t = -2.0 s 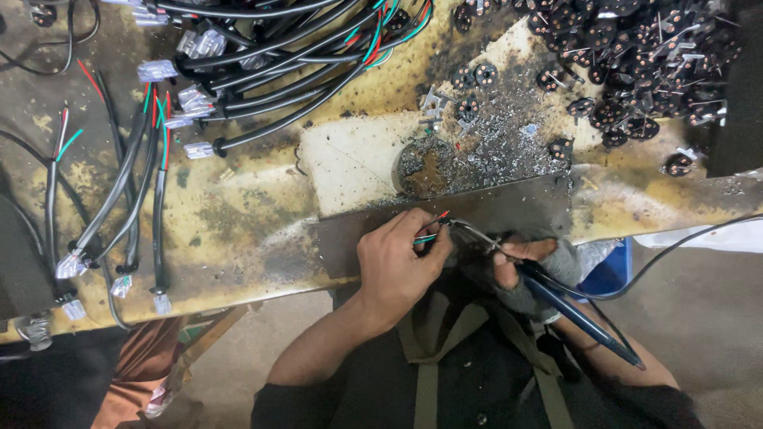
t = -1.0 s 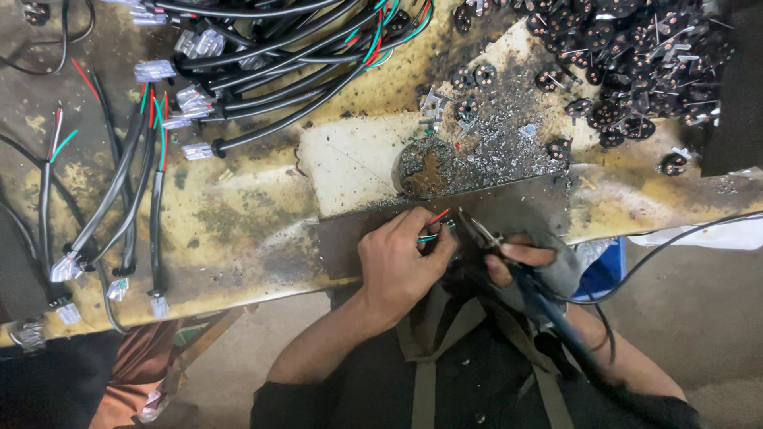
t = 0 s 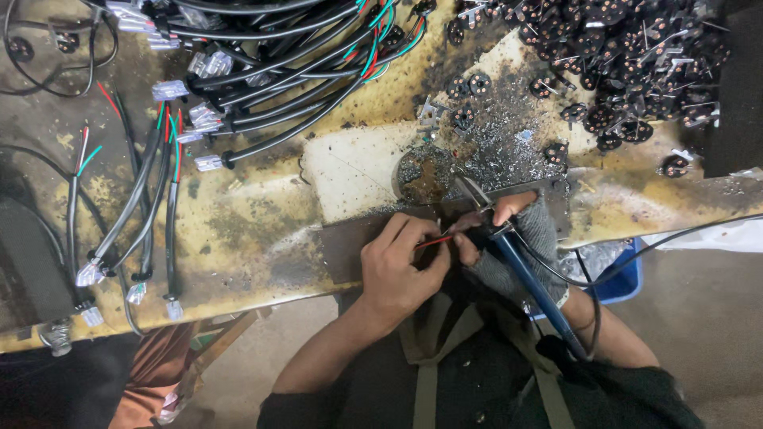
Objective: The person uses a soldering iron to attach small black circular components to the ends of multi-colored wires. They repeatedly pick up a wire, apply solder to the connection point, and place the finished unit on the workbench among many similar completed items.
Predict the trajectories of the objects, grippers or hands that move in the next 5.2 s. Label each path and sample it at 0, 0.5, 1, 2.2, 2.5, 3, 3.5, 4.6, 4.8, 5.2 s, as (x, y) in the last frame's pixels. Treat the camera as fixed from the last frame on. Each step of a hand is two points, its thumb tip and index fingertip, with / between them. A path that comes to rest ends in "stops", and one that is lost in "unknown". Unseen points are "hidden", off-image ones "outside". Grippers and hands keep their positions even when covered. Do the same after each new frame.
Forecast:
blue-handled soldering iron: (520, 265) (519, 272) (524, 262) (494, 277) (498, 279) (493, 276) (534, 299) (541, 301) (550, 300) (547, 301)
black cable with clear plug and colored wires: (396, 260) (396, 267) (395, 270) (396, 282) (397, 283) (388, 265) (392, 269) (398, 268) stops
left hand: (444, 242)/(433, 232) (440, 246)/(438, 233) (444, 247)/(440, 235) (434, 244)/(425, 249) (447, 258)/(447, 255) (431, 248)/(422, 244) (440, 250)/(425, 253) (441, 245)/(428, 247) stops
right hand: (458, 245)/(488, 224) (457, 240)/(471, 232) (455, 240)/(461, 239) (470, 263)/(471, 236) (461, 268)/(470, 239) (467, 234)/(460, 250) (481, 262)/(491, 254) (499, 273)/(506, 284) (503, 261)/(502, 269) (504, 256)/(512, 259)

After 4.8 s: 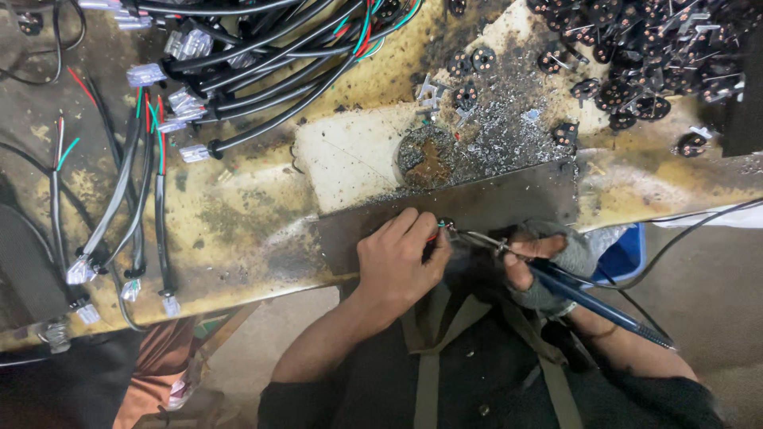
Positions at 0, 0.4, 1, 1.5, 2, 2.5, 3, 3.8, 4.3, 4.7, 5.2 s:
blue-handled soldering iron: (554, 282) (551, 284) (542, 293) (516, 295) (611, 120) (560, 222) (506, 261) (518, 245) (518, 228) (507, 240) (547, 230)
black cable with clear plug and colored wires: (398, 256) (399, 254) (400, 253) (400, 255) (402, 249) (403, 244) (404, 249) (406, 250) (298, 127) (287, 40) (287, 40)
black cable with clear plug and colored wires: (160, 211) (160, 211) (160, 211) (160, 211) (160, 211) (160, 211) (160, 211) (160, 211) (160, 211) (169, 200) (431, 272)
small black round component: (446, 225) (446, 225) (446, 225) (446, 225) (447, 223) (449, 221) (447, 223) (450, 219) (416, 64) hidden hidden
small black round component: hidden hidden hidden hidden hidden (520, 193) (516, 184) hidden hidden (449, 211) hidden
left hand: (443, 231)/(430, 233) (445, 231)/(431, 233) (447, 230)/(432, 234) (446, 232)/(432, 236) (448, 226)/(432, 230) (449, 223)/(434, 225) (447, 227)/(433, 229) (449, 224)/(435, 225) (348, 159)/(335, 131) (162, 213)/(164, 229) (436, 266)/(430, 260)
right hand: (505, 243)/(505, 252) (507, 239)/(516, 242) (507, 248)/(513, 255) (490, 267)/(502, 263) (593, 88)/(618, 84) (532, 189)/(543, 174) (495, 232)/(479, 200) (467, 216)/(500, 196) (463, 203)/(495, 183) (459, 207)/(491, 191) (494, 214)/(521, 198)

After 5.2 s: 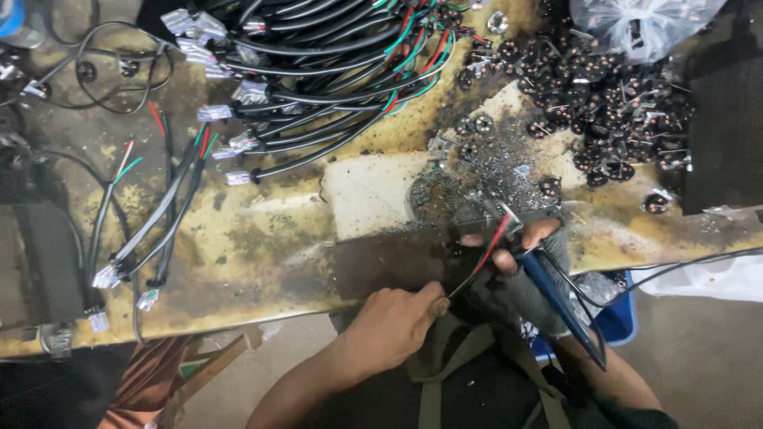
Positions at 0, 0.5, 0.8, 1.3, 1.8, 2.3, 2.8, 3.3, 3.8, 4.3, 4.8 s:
blue-handled soldering iron: (539, 276) (519, 285) (518, 282) (522, 302) (528, 290) (522, 292) (519, 293) (517, 296) (500, 308) (512, 305) (511, 303)
black cable with clear plug and colored wires: (432, 312) (392, 293) (393, 299) (394, 299) (403, 303) (395, 302) (395, 296) (397, 274) (394, 278) (395, 296) (399, 296)
left hand: (437, 307)/(430, 302) (440, 274)/(438, 262) (440, 263)/(433, 256) (444, 273)/(439, 265) (456, 279)/(445, 255) (442, 267)/(435, 262) (445, 265)/(438, 258) (430, 235)/(421, 231) (438, 257)/(428, 255) (438, 271)/(429, 266) (441, 271)/(433, 265)
right hand: (491, 259)/(515, 247) (462, 254)/(491, 239) (456, 266)/(493, 245) (461, 269)/(467, 267) (464, 268)/(468, 264) (461, 263)/(462, 262) (451, 262)/(455, 263) (467, 267)/(494, 249) (483, 280)/(477, 270) (467, 282)/(484, 265) (472, 276)/(496, 258)

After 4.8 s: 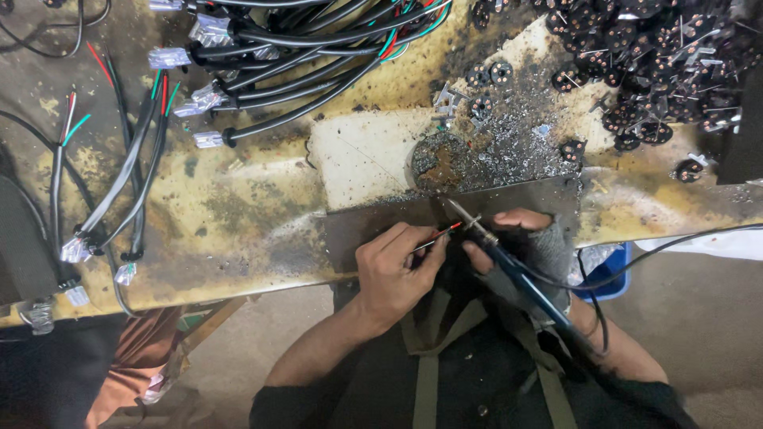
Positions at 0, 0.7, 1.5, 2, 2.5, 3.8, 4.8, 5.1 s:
blue-handled soldering iron: (515, 272) (545, 293) (546, 292) (531, 303) (534, 282) (499, 265) (515, 254) (504, 253)
black cable with clear plug and colored wires: (396, 265) (400, 259) (404, 256) (406, 257) (404, 255) (395, 248) (398, 256) (392, 257)
left hand: (442, 238)/(433, 232) (446, 237)/(437, 227) (445, 237)/(436, 226) (447, 236)/(437, 227) (444, 232)/(433, 224) (441, 234)/(436, 218) (447, 228)/(442, 217) (437, 222)/(432, 221)
right hand: (475, 243)/(502, 223) (501, 247)/(507, 249) (507, 245)/(507, 251) (502, 261)/(505, 272) (505, 255)/(518, 244) (463, 233)/(481, 239) (461, 223)/(496, 213) (453, 221)/(460, 218)

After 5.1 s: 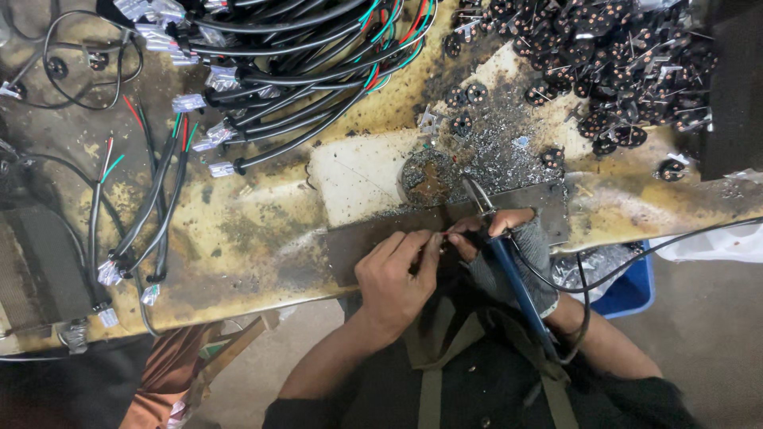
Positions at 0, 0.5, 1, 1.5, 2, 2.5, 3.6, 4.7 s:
blue-handled soldering iron: (508, 266) (515, 267) (501, 280) (493, 284) (500, 280) (532, 317) (557, 301) (535, 312)
black cable with clear plug and colored wires: (393, 272) (391, 247) (395, 272) (390, 278) (388, 268) (396, 267) stops
left hand: (435, 236)/(429, 235) (430, 206)/(420, 218) (436, 237)/(431, 238) (443, 261)/(442, 258) (431, 255)/(424, 248) (439, 254)/(425, 252) stops
right hand: (456, 237)/(462, 233) (464, 237)/(470, 230) (458, 265)/(477, 241) (466, 266)/(468, 245) (471, 250)/(473, 238) (482, 275)/(488, 276) (501, 266)/(506, 271) (500, 270)/(506, 268)

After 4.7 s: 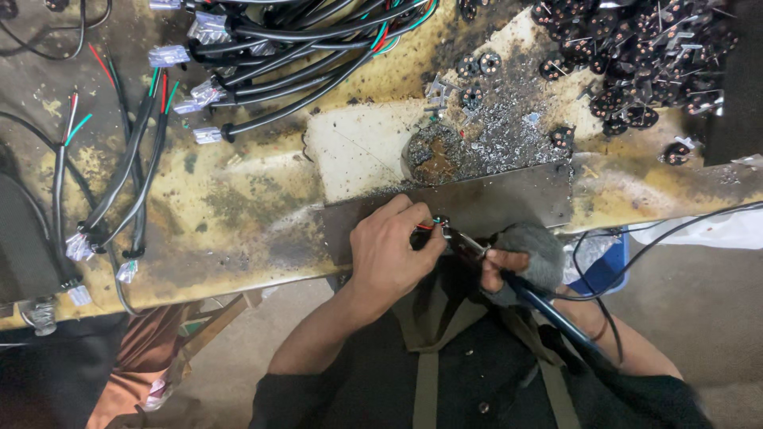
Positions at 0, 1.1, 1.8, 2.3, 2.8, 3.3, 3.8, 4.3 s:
blue-handled soldering iron: (527, 293) (572, 127) (497, 244) (547, 210) (512, 243) (503, 241) (496, 240) (512, 242)
black cable with clear plug and colored wires: (391, 241) (395, 239) (392, 238) (399, 235) (397, 240) (346, 258) (309, 79) (309, 79)
gray cable with clear plug and colored wires: (125, 164) (125, 164) (125, 164) (125, 164) (125, 164) (125, 164) (120, 167) (286, 194)
small black round component: hidden hidden hidden (500, 177) (480, 190) (462, 202) (446, 212) (447, 206)
left hand: (440, 230)/(423, 228) (441, 227)/(426, 227) (439, 229)/(423, 227) (447, 223)/(430, 224) (443, 225)/(428, 223) (401, 252)/(389, 236) (158, 194)/(124, 197) (275, 220)/(281, 210)
right hand: (494, 251)/(500, 250) (552, 87)/(569, 76) (489, 223)/(485, 193) (493, 183)/(532, 145) (462, 220)/(498, 201) (452, 217)/(485, 196) (447, 214)/(478, 198) (466, 211)/(494, 201)

